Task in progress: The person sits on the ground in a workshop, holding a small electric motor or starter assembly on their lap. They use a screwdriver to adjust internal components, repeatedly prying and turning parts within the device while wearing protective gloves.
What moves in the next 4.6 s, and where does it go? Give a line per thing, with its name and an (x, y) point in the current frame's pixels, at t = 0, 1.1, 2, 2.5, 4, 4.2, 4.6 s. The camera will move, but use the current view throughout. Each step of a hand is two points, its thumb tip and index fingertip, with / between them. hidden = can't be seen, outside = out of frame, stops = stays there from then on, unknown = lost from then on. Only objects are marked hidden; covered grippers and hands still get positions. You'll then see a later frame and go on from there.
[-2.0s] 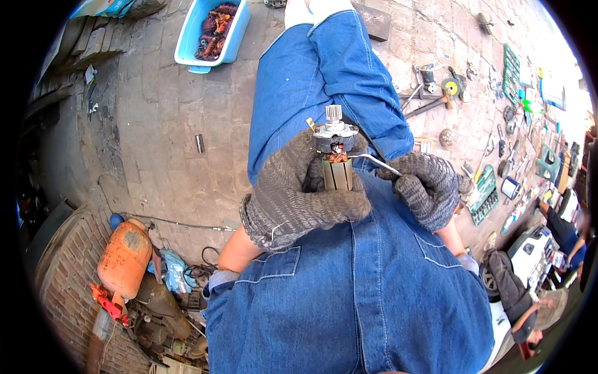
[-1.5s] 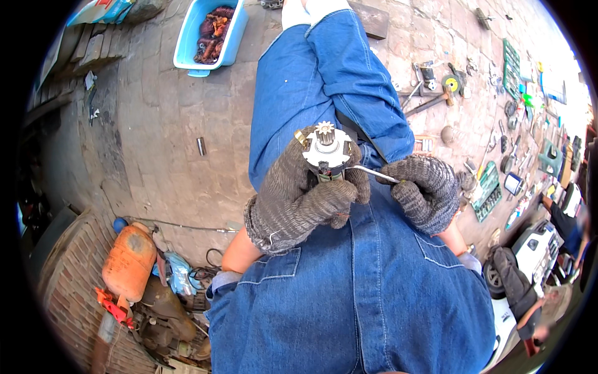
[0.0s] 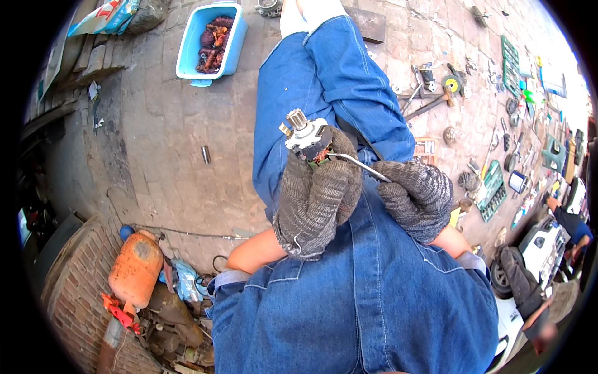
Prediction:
small motor armature with pinion gear: (311, 144) (320, 151) (322, 155) (322, 156) (329, 163) stops
bent screwdriver with black and yellow handle: (377, 174) (383, 177) (385, 181) (387, 180) (387, 190) (386, 190) (392, 186)
left hand: (337, 157)/(340, 143) (323, 160)/(345, 144) (335, 180)/(343, 150) (336, 182)/(330, 142) (334, 187)/(349, 159) (325, 178)/(347, 159) (351, 191)/(358, 158)
right hand: (380, 192)/(381, 172) (387, 193)/(385, 175) (387, 193)/(383, 176) (391, 193)/(386, 176) (391, 206)/(388, 183) stops

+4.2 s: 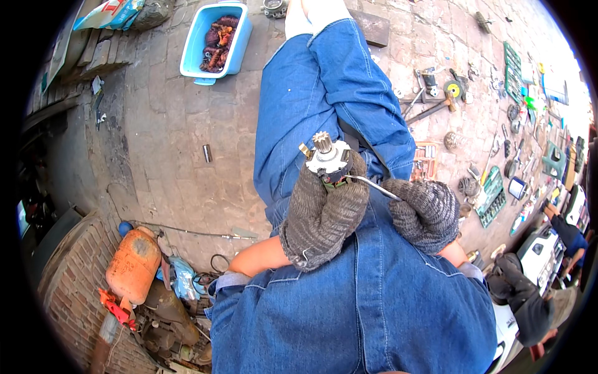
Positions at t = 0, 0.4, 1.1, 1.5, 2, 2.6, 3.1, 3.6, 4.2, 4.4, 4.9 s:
small motor armature with pinion gear: (330, 164) (334, 162) (319, 154) (316, 153) (324, 160) (331, 157) (326, 151) (332, 150) (331, 157) (334, 157) (322, 144)
bent screwdriver with black and yellow handle: (387, 193) (393, 188) (381, 184) (375, 178) (384, 178) (389, 180) (383, 176) (391, 178) (386, 185) (388, 185) (376, 171)
left hand: (326, 178)/(348, 160) (352, 192)/(360, 159) (314, 180)/(344, 157) (330, 176)/(335, 152) (357, 182)/(356, 157) (363, 189)/(348, 147) (338, 171)/(334, 146) (360, 177)/(357, 150) (368, 191)/(351, 153) (373, 191)/(355, 162) (358, 176)/(351, 153)
right hand: (392, 208)/(388, 188) (393, 207)/(390, 188) (384, 200)/(382, 177) (378, 198)/(378, 176) (384, 198)/(376, 173) (392, 199)/(381, 176) (385, 198)/(377, 174) (392, 196)/(381, 171) (394, 197)/(379, 172) (396, 196)/(379, 172) (384, 181)/(368, 155)

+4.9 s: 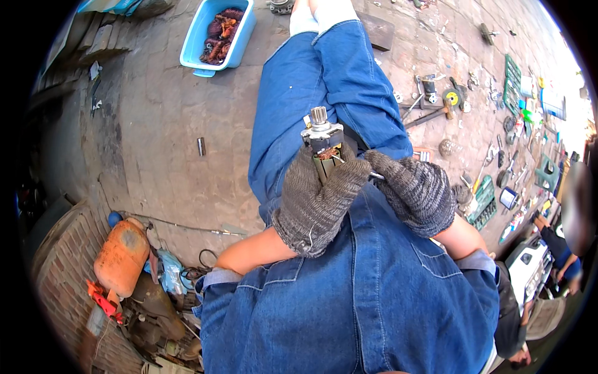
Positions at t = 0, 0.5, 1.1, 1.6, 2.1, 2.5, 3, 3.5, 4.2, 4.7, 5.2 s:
small motor armature with pinion gear: (323, 144) (314, 128) (329, 134) (329, 133) (331, 134) (331, 133) (340, 138) (331, 144) (351, 158) (343, 149) (348, 150)
bent screwdriver with black and yellow handle: (376, 175) (373, 154) (385, 162) (386, 161) (381, 165) (385, 181) (399, 125) (384, 172) (378, 176) (388, 174) (385, 176)
left hand: (358, 178)/(352, 155) (341, 144)/(346, 137) (368, 175)/(356, 136) (342, 160)/(351, 126) (347, 168)/(349, 132) (357, 171)/(342, 123) (357, 174)/(339, 127) (343, 177)/(349, 146) (346, 194)/(353, 151) (342, 187)/(341, 144) (355, 193)/(347, 144)
right hand: (382, 184)/(368, 158) (379, 166)/(360, 133) (387, 183)/(376, 153) (387, 185)/(376, 159) (384, 188)/(371, 169) (386, 192)/(374, 180) (369, 177)/(372, 145) (391, 191)/(384, 181) (391, 197)/(382, 193) stops

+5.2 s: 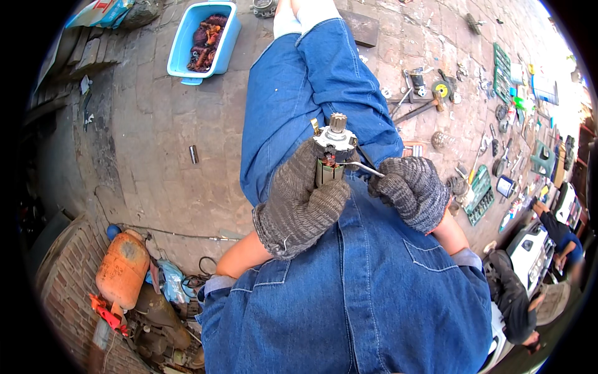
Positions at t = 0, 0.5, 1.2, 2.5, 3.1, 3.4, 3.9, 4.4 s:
small motor armature with pinion gear: (334, 149) (346, 147) (339, 147) (344, 146) (348, 147) (349, 140) (351, 137) (338, 134)
bent screwdriver with black and yellow handle: (374, 172) (366, 199) (380, 132) (416, 127) (400, 126) (408, 127) (417, 121) (433, 137)
left hand: (343, 191)/(332, 143) (353, 184)/(348, 146) (356, 178)/(329, 135) (335, 170)/(355, 157) (351, 171)/(343, 135) (343, 165)/(347, 142) (338, 160)/(349, 141) (345, 163)/(344, 136)
right hand: (383, 193)/(372, 188) (374, 211)/(366, 203) (350, 179)/(360, 158) (373, 172)/(381, 156) (368, 153)/(371, 148) (378, 152)/(378, 145) (385, 142)/(383, 134) (392, 160)/(394, 147)

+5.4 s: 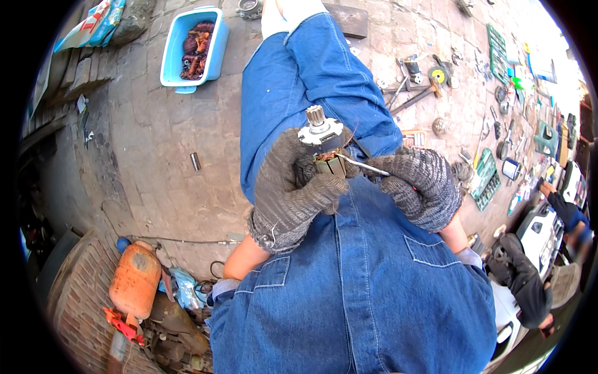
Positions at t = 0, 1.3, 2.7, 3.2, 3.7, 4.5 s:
small motor armature with pinion gear: (323, 141) (330, 144) (325, 141) (319, 137) (342, 143) (325, 155)
bent screwdriver with black and yellow handle: (377, 170) (363, 172) (375, 173) (365, 167) (366, 168) (375, 184)
left hand: (345, 183)/(325, 130) (352, 180)/(327, 134) (342, 175)/(321, 135) (340, 169)/(315, 132) (365, 181)/(344, 141) (350, 190)/(340, 143)
right hand: (383, 189)/(375, 162) (365, 197)/(356, 172) (380, 191)/(371, 165) (368, 191)/(361, 165) (370, 186)/(361, 155) (381, 202)/(376, 188)

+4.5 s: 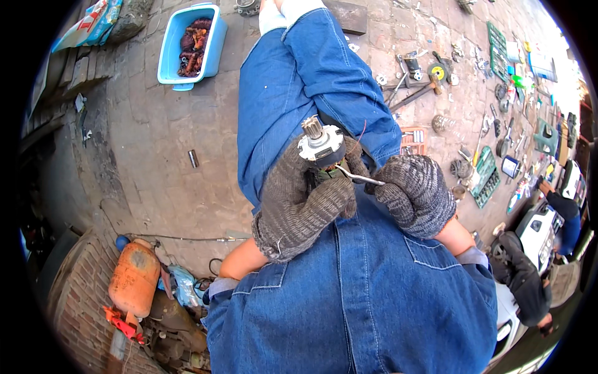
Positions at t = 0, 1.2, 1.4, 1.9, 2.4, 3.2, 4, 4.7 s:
small motor armature with pinion gear: (322, 151) (338, 159) (332, 159) (325, 151) (308, 145) (319, 143) (307, 115) (310, 109)
bent screwdriver with black and yellow handle: (374, 181) (379, 189) (381, 185) (375, 179) (366, 188) (366, 182) (346, 149) (343, 135)
left hand: (347, 188)/(338, 139) (354, 191)/(359, 156) (349, 190)/(350, 151) (361, 188)/(342, 145) (357, 178)/(333, 138) (356, 166)/(331, 134) (336, 130)/(320, 121) (338, 128)/(329, 122)
right hand: (380, 200)/(374, 185) (380, 200)/(378, 182) (383, 201)/(380, 183) (375, 197)/(374, 180) (370, 209)/(352, 182) (370, 207)/(356, 188) (351, 178)/(343, 165) (345, 154)/(344, 137)

